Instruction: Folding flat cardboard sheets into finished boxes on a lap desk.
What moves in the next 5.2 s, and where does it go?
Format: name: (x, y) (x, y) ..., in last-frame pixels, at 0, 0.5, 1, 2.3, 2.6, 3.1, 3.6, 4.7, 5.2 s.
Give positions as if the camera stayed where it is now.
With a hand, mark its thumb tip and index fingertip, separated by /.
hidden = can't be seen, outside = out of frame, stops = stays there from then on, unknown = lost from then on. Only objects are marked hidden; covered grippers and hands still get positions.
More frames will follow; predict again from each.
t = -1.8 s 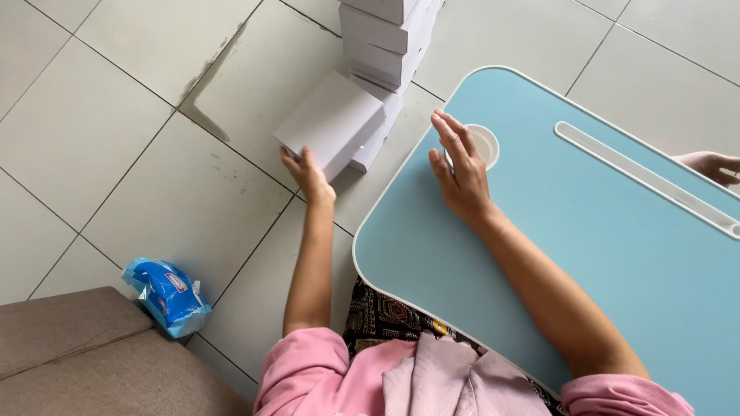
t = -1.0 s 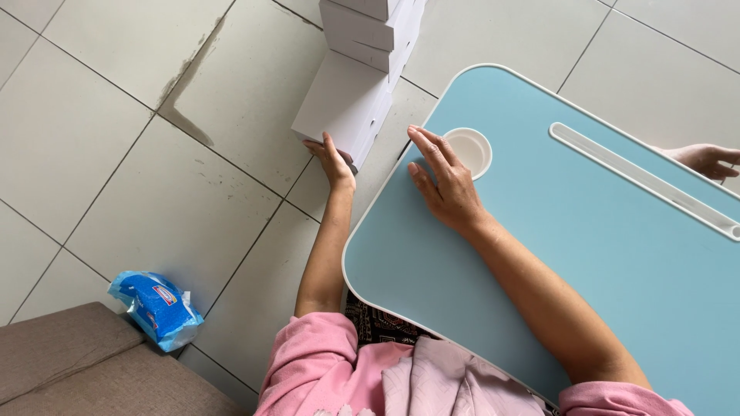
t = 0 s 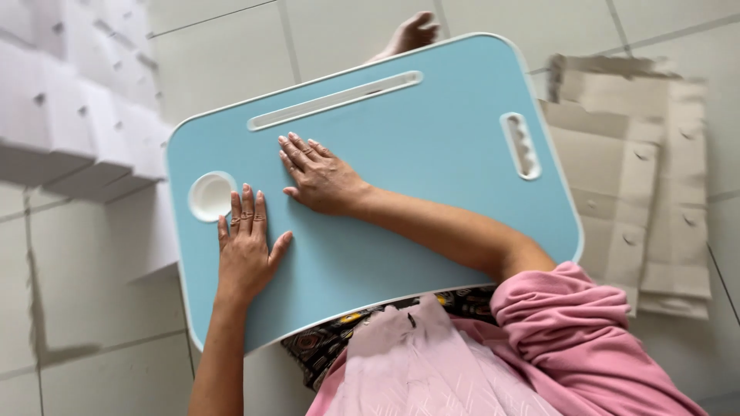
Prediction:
die-cut cardboard box sheet: (592, 202) (592, 202) (594, 201) (451, 179) (386, 187) (373, 167) (360, 172) (374, 175) (379, 172)
left hand: (288, 234)/(259, 195) (462, 215)/(462, 164) (511, 227)/(525, 175) (377, 174)/(361, 129) (282, 177)/(245, 134) (337, 184)/(311, 147) (365, 337)/(346, 280) (383, 279)/(387, 256) (373, 291)/(349, 256)
right hand: (284, 191)/(282, 152) (585, 104)/(594, 89) (518, 152)/(560, 130) (385, 108)/(377, 112) (356, 131)/(343, 120) (409, 147)/(414, 103) (458, 301)/(438, 244) (438, 244)/(433, 219) (426, 291)/(445, 227)

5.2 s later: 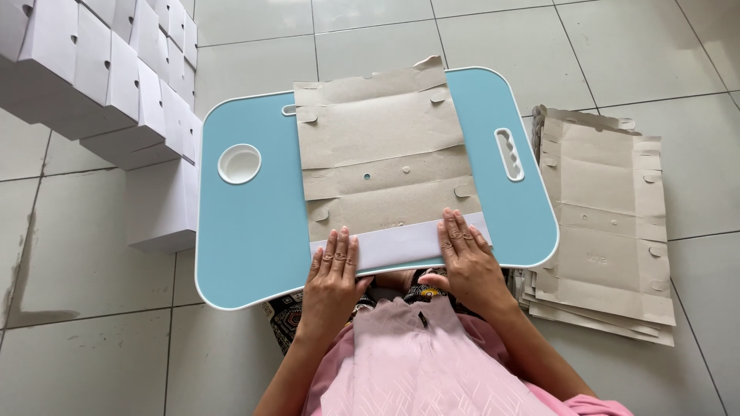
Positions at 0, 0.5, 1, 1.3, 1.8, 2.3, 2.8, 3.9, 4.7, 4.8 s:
die-cut cardboard box sheet: (387, 174) (387, 173) (390, 193) (388, 167) (382, 156) (379, 156) (379, 157) (383, 165) stops
left hand: (371, 277)/(355, 239) (362, 273)/(359, 235) (330, 265)/(332, 240) (324, 166)/(288, 129) (400, 188)/(403, 158) (402, 189)/(402, 157) (405, 184)/(395, 153) (350, 148)/(333, 123) (361, 146)/(345, 120) (402, 159)/(393, 130)
right hand: (419, 281)/(440, 225) (429, 277)/(440, 223) (483, 239)/(477, 224) (461, 133)/(469, 114) (439, 144)/(438, 115) (401, 94)/(408, 74) (416, 82)/(422, 88) (405, 129)/(395, 116) (423, 129)/(433, 103) (423, 127)/(434, 101)

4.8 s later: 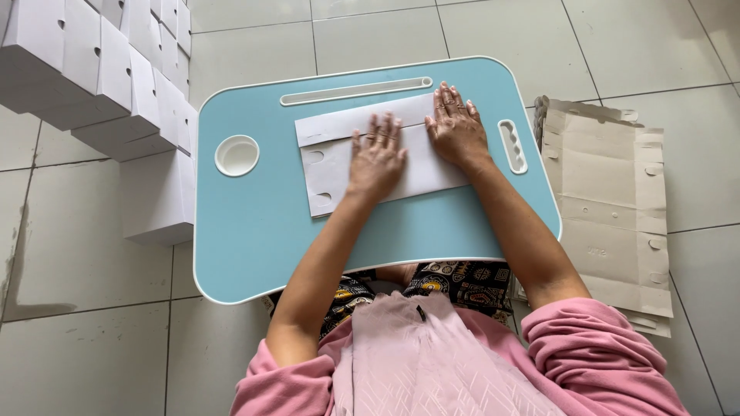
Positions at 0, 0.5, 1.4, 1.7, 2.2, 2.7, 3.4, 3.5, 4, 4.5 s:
left hand: (405, 152)/(396, 122) (344, 137)/(333, 113) (348, 140)/(337, 114) (368, 158)/(362, 130) (372, 182)/(368, 150) (378, 161)/(372, 131) (371, 158)/(363, 129) (359, 155)/(347, 125) (347, 153)/(334, 125) (402, 186)/(403, 154)
right hand: (426, 119)/(437, 92) (396, 143)/(402, 115) (379, 160)/(377, 132) (398, 135)/(401, 108) (407, 127)/(415, 102) (392, 138)/(390, 114) (400, 115)/(416, 93) (417, 114)/(434, 91) (373, 157)/(375, 128) (406, 134)/(413, 107)

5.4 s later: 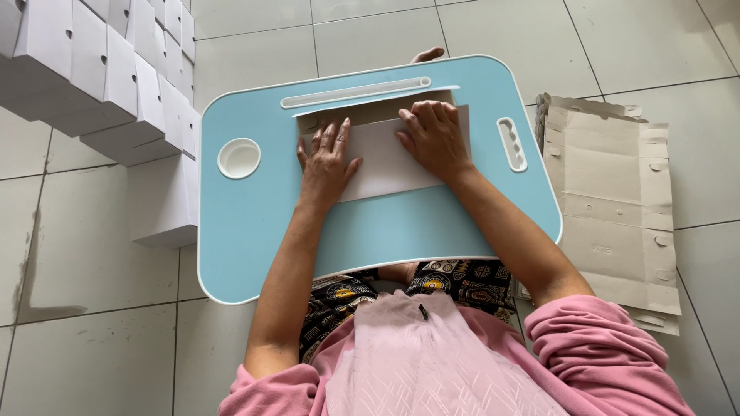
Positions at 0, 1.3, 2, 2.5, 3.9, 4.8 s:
die-cut cardboard box sheet: (386, 150) (389, 168) (388, 181) (388, 185) (384, 177) (374, 165)
left hand: (361, 160)/(348, 122) (374, 253)/(352, 219) (336, 280)/(323, 260) (335, 284)/(332, 286) (392, 290)/(423, 259) (410, 263)/(415, 225)
right hand: (394, 132)/(400, 111) (433, 243)/(435, 215) (473, 253)/(477, 220) (484, 259)/(492, 262) (500, 212)/(502, 186) (401, 193)/(412, 157)

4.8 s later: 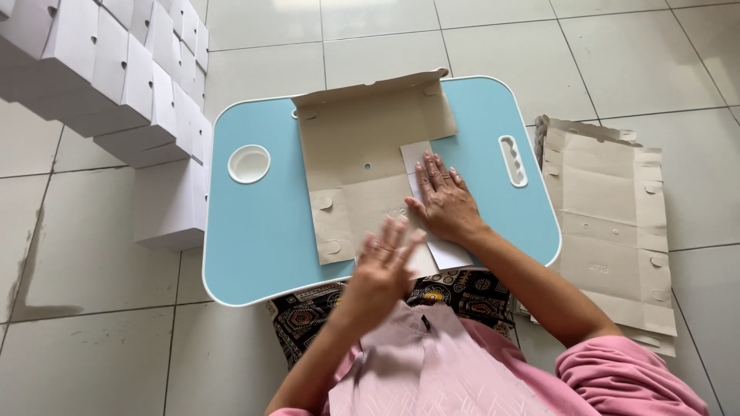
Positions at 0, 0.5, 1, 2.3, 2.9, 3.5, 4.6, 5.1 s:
left hand: (414, 270)/(421, 233) (309, 219)/(312, 191) (415, 201)/(408, 166) (343, 137)/(343, 106) (338, 127)/(341, 105) (346, 128)/(327, 81) (364, 181)/(353, 151) (367, 240)/(356, 206)
right hand: (407, 201)/(419, 167) (408, 200)/(420, 166) (416, 194)/(419, 165) (403, 112)/(396, 104) (394, 101)/(391, 89) (391, 110)/(405, 68) (393, 158)/(403, 128) (418, 232)/(421, 195)

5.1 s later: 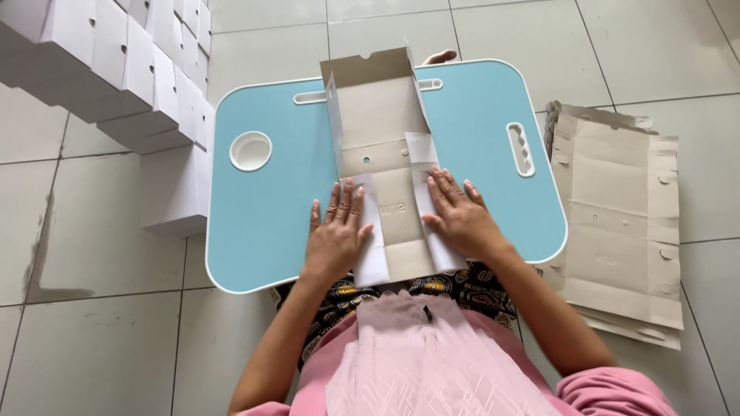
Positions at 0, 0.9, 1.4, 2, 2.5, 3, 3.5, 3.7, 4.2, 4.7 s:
die-cut cardboard box sheet: (385, 165) (387, 158) (387, 155) (388, 155) (383, 171) (377, 171) (371, 165) stops
left hand: (371, 224)/(360, 190) (400, 273)/(395, 233) (380, 258)/(374, 230) (358, 240)/(352, 228) (333, 238)/(327, 227) (430, 276)/(424, 262) (417, 266)/(414, 251) (415, 265)/(412, 248) (408, 264)/(411, 241) (417, 268)/(411, 242)
right hand: (423, 217)/(427, 180) (432, 269)/(434, 231) (439, 259)/(447, 222) (449, 227)/(449, 217) (443, 231)/(459, 255) (423, 249)/(432, 261) (427, 253)/(420, 243) (428, 251)/(420, 242) (431, 254)/(420, 241) (423, 258)/(414, 244)

